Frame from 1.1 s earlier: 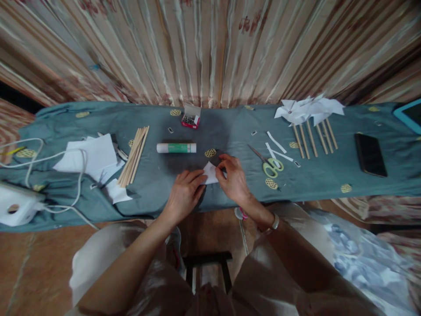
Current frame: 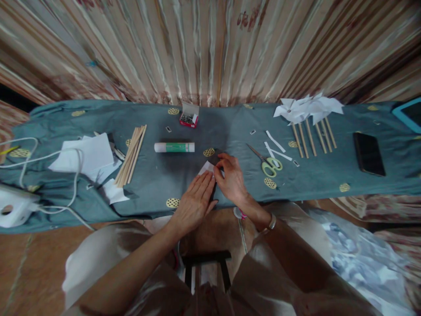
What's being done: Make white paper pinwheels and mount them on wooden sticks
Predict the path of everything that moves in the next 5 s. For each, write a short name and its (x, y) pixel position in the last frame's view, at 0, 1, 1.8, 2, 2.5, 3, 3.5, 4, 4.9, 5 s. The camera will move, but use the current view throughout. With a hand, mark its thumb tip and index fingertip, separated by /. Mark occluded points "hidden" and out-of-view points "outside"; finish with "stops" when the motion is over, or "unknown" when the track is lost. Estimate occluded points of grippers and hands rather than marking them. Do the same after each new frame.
white paper square: (207, 170) (209, 171) (211, 176) (211, 176) (211, 168) (213, 175) (214, 172) (215, 179) (209, 179) (209, 180)
left hand: (217, 201)/(217, 178) (218, 203)/(217, 179) (196, 212)/(200, 189) (194, 216)/(196, 194) (198, 202)/(195, 179) (209, 187)/(213, 166) (211, 185)/(217, 180) (202, 191)/(212, 185) (202, 188)/(201, 174) (204, 191)/(206, 174)
right hand: (217, 167)/(214, 170) (215, 172)/(213, 169) (231, 175)/(230, 163) (233, 174)/(230, 163) (217, 173)/(215, 172) (213, 181)/(208, 181) (221, 179)/(217, 170) (232, 182)/(220, 175) (222, 178)/(221, 180) (221, 177)/(220, 180)

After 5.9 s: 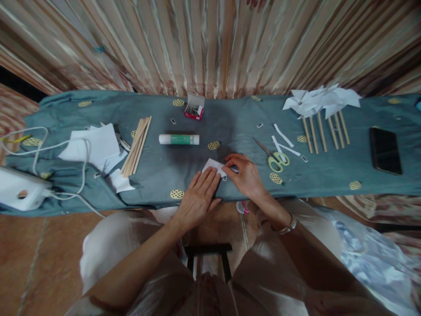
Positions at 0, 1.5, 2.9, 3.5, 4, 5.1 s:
white paper square: (212, 170) (214, 172) (212, 165) (208, 162) (201, 164) (215, 137)
left hand: (220, 198)/(221, 176) (194, 206)/(197, 187) (210, 170)/(201, 179) (203, 166)/(200, 172) (199, 166)/(196, 170) (208, 141)/(207, 141)
right hand: (224, 167)/(224, 170) (235, 169)/(235, 164) (232, 170)/(231, 152) (226, 170)/(226, 157) (227, 170)/(226, 156) (273, 160)/(272, 153)

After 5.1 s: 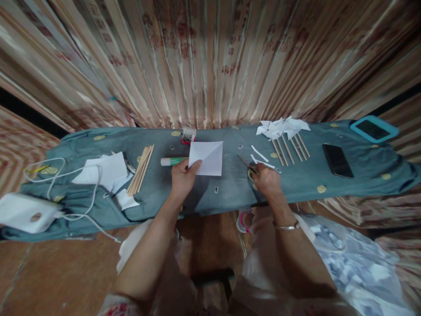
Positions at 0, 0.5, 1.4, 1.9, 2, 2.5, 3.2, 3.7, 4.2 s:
white paper square: (206, 158) (195, 152) (198, 153) (198, 154) (198, 155) (199, 155) (203, 158) (204, 158) (206, 160)
green-handled scissors: (250, 168) (229, 174) (218, 183) stops
left hand: (200, 161)/(200, 161) (191, 156)/(189, 159) (192, 157)/(188, 165) (192, 158)/(188, 167) (192, 158)/(189, 166) (193, 158)/(190, 166) (197, 160)/(194, 167) (198, 162)/(197, 167) (200, 163)/(198, 170)
right hand: (255, 174)/(254, 168) (225, 180)/(223, 176) (218, 194)/(211, 189) (217, 194)/(211, 189) stops

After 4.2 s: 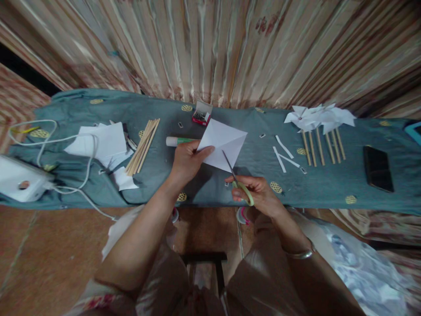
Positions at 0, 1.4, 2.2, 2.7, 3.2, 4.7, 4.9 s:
white paper square: (222, 145) (222, 148) (233, 147) (230, 144) (212, 130) (223, 136) (224, 136)
green-handled scissors: (236, 179) (267, 155) (269, 149) (255, 156) (238, 177) stops
left hand: (214, 148)/(209, 156) (215, 152)/(213, 154) (248, 168)/(239, 157) (236, 159)/(230, 158) (221, 144)/(214, 143) (228, 154)/(223, 153) (228, 155)/(223, 154)
right hand: (230, 193)/(226, 183) (256, 165)/(255, 156) (249, 154)/(257, 150) (239, 160)/(244, 157) (234, 189)/(229, 185) stops

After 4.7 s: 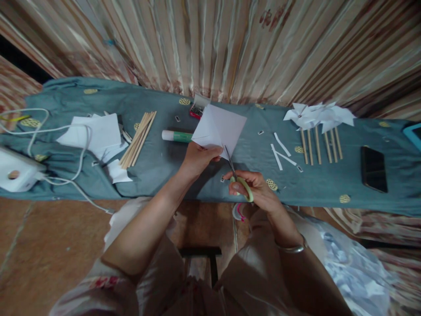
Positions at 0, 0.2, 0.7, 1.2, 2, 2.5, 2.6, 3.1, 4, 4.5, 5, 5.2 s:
white paper square: (219, 131) (220, 131) (219, 131) (221, 133) (224, 136) (226, 136) (226, 136) (226, 138) (219, 133) (220, 130) (238, 156) (241, 161)
green-handled scissors: (235, 175) (234, 175) (235, 175) (235, 174) (236, 174) (236, 174) (236, 174) (236, 173) (234, 173) (265, 152) (279, 137) (272, 137)
left hand: (223, 150)/(219, 149) (223, 150)/(219, 149) (223, 150)/(218, 148) (225, 152)/(220, 151) (227, 155)/(221, 158) (228, 156)/(222, 158) (228, 156)/(222, 159) (228, 157)/(222, 159) (225, 150)/(219, 148) (222, 147)/(217, 141) (227, 168)/(226, 168) (229, 172)/(229, 173)
right hand: (229, 186)/(225, 182) (228, 186)/(224, 182) (227, 187)/(224, 182) (226, 190)/(225, 182) (226, 187)/(226, 182) (226, 187)/(226, 181) (227, 185)/(226, 181) (226, 185)/(226, 181) (225, 191)/(226, 182) (254, 156)/(252, 155) (265, 139)/(262, 137) (253, 145)/(255, 138)

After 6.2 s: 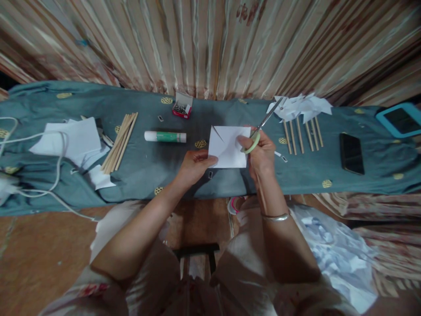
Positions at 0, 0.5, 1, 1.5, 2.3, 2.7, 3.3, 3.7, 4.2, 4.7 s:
white paper square: (229, 147) (236, 141) (234, 136) (207, 133) (193, 123) stops
green-handled scissors: (258, 129) (268, 128) (265, 129) (237, 131) (212, 166) stops
left hand: (218, 160)/(216, 163) (216, 158)/(216, 163) (234, 167)/(228, 161) (199, 134)/(200, 130) (185, 127)/(193, 124) (185, 129)/(195, 126) stops
right hand: (238, 136)/(244, 132) (247, 135)/(254, 130) (244, 133)/(252, 133) (223, 131)/(225, 133) (205, 178)/(202, 174) (205, 177)/(204, 176) (205, 177)/(204, 176) (204, 178)/(204, 176) stops

